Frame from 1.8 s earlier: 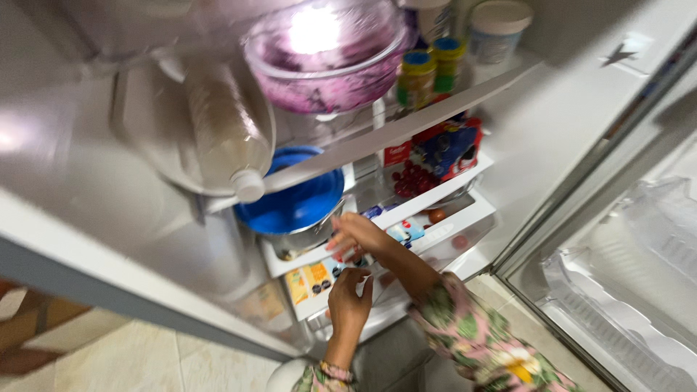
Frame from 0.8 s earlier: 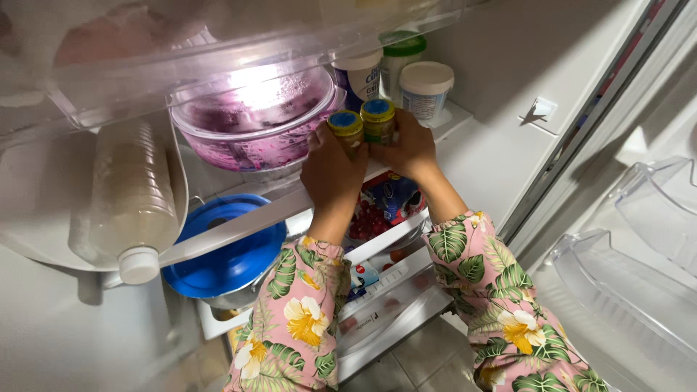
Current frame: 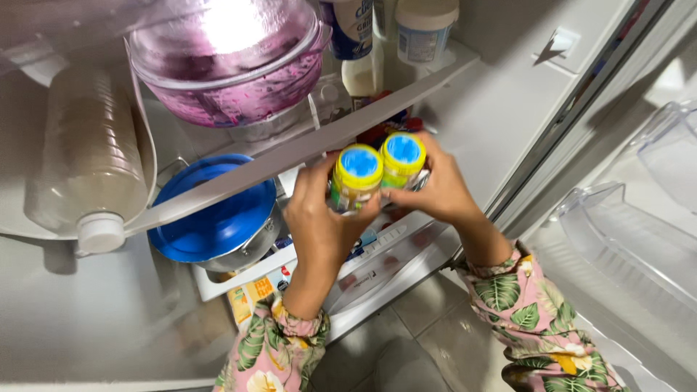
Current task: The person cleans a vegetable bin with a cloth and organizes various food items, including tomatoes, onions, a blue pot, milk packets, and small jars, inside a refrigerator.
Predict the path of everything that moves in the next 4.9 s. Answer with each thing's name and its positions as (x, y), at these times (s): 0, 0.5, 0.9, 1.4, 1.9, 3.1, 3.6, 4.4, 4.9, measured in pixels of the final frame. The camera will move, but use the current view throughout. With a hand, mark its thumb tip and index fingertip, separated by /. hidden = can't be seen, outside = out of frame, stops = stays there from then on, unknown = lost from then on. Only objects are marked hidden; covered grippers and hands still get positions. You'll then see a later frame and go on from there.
small jar with yellow and blue lid: (356, 177) (324, 202) (318, 193) (317, 194) (324, 196) stops
small jar with yellow and blue lid and green label: (402, 161) (355, 188) (348, 181) (346, 181) (353, 183) stops
left hand: (374, 196)/(336, 155) (337, 211)/(309, 193) (333, 201)/(305, 187) (329, 215)/(296, 190) (329, 351)/(305, 315) unknown
right hand: (380, 195)/(395, 144) (342, 199)/(358, 177) (337, 193)/(356, 171) (338, 194)/(358, 163) (392, 301)/(411, 256) (609, 358)/(610, 336) outside unknown

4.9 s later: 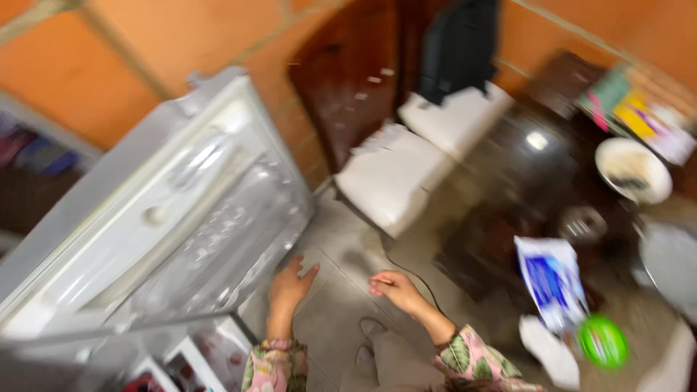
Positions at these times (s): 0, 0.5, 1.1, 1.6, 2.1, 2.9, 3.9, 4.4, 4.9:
white plate with fish: (633, 170) (633, 170) (633, 170) (640, 171) (628, 169) (508, 207) (300, 382) (245, 379) (238, 364)
left hand: (317, 265)/(302, 259) (418, 280)/(405, 265) (593, 194)/(592, 190) (617, 182)/(609, 178) (608, 182)/(602, 176) (493, 232)/(473, 223) outside outside (261, 388)/(260, 389)
right hand: (371, 284)/(368, 283) (471, 316)/(464, 312) (649, 294)/(638, 292) (653, 290)/(642, 287) (659, 281)/(649, 280) (563, 246)/(550, 231) (340, 367)/(326, 352) (273, 353)/(265, 343) (250, 341)/(246, 339)

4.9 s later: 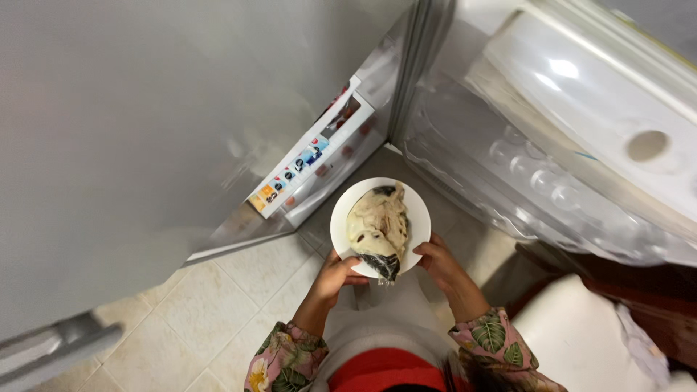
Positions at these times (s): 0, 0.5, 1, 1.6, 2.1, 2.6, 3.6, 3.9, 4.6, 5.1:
metal pot with blue lid: (234, 175) (234, 175) (234, 175) (234, 175) (234, 175) (234, 175) (210, 146) stops
white plate with fish: (380, 228) (358, 192) (348, 199) (337, 215) (332, 212) (326, 214) (294, 189) (266, 168) (257, 157) (256, 164)
left hand: (358, 259)/(351, 246) (348, 216)/(344, 205) (342, 217)/(335, 205) (331, 233)/(330, 221) (329, 228)/(327, 217) (319, 232)/(312, 221) (213, 162)/(220, 157) (205, 172)/(210, 163) (238, 199)/(241, 189) (260, 203)/(258, 197)
right hand: (411, 249)/(405, 230) (386, 204)/(380, 192) (373, 206)/(367, 196) (360, 220)/(356, 211) (355, 218)/(352, 209) (351, 219)/(347, 209) (318, 192)/(316, 179) (289, 175)/(287, 166) (272, 168)/(272, 163) (309, 181)/(302, 178)

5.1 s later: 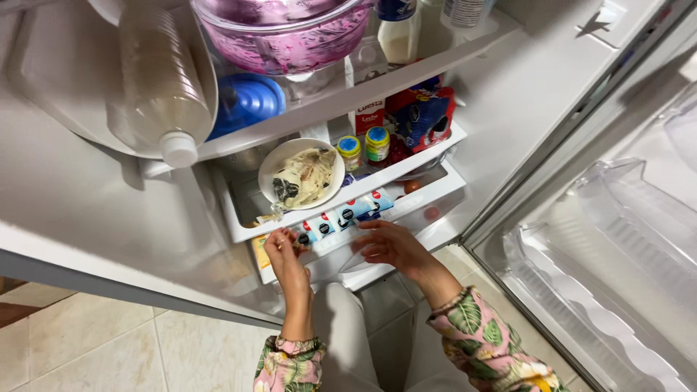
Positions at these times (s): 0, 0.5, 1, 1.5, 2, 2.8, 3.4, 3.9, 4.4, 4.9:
small jar with yellow and blue lid: (348, 152) (348, 152) (348, 152) (359, 144) (364, 132) (373, 134) (379, 122) (386, 117) (392, 123) (388, 114)
small jar with yellow and blue lid and green label: (377, 144) (377, 144) (380, 138) (386, 135) (392, 126) (398, 131) (393, 145) (397, 146) (397, 149) (400, 133)
white plate with fish: (302, 174) (304, 175) (309, 175) (310, 166) (322, 152) (324, 142) stops
left hand: (280, 237)/(280, 229) (309, 205)/(281, 211) (313, 208)/(291, 208) (309, 195)/(287, 194) (320, 177)/(306, 177) (330, 181)/(307, 181) (382, 131)/(370, 117) (380, 128)/(393, 107) (382, 127)/(389, 110) (375, 148)/(381, 123)
right hand: (373, 230)/(360, 224) (407, 252)/(396, 244) (351, 163)/(341, 143) (355, 158)/(347, 133) (362, 142)/(363, 121) (389, 145)/(384, 119) (395, 141)/(394, 129) (390, 145)/(402, 132) (394, 150)/(403, 134) (409, 140)/(408, 124)

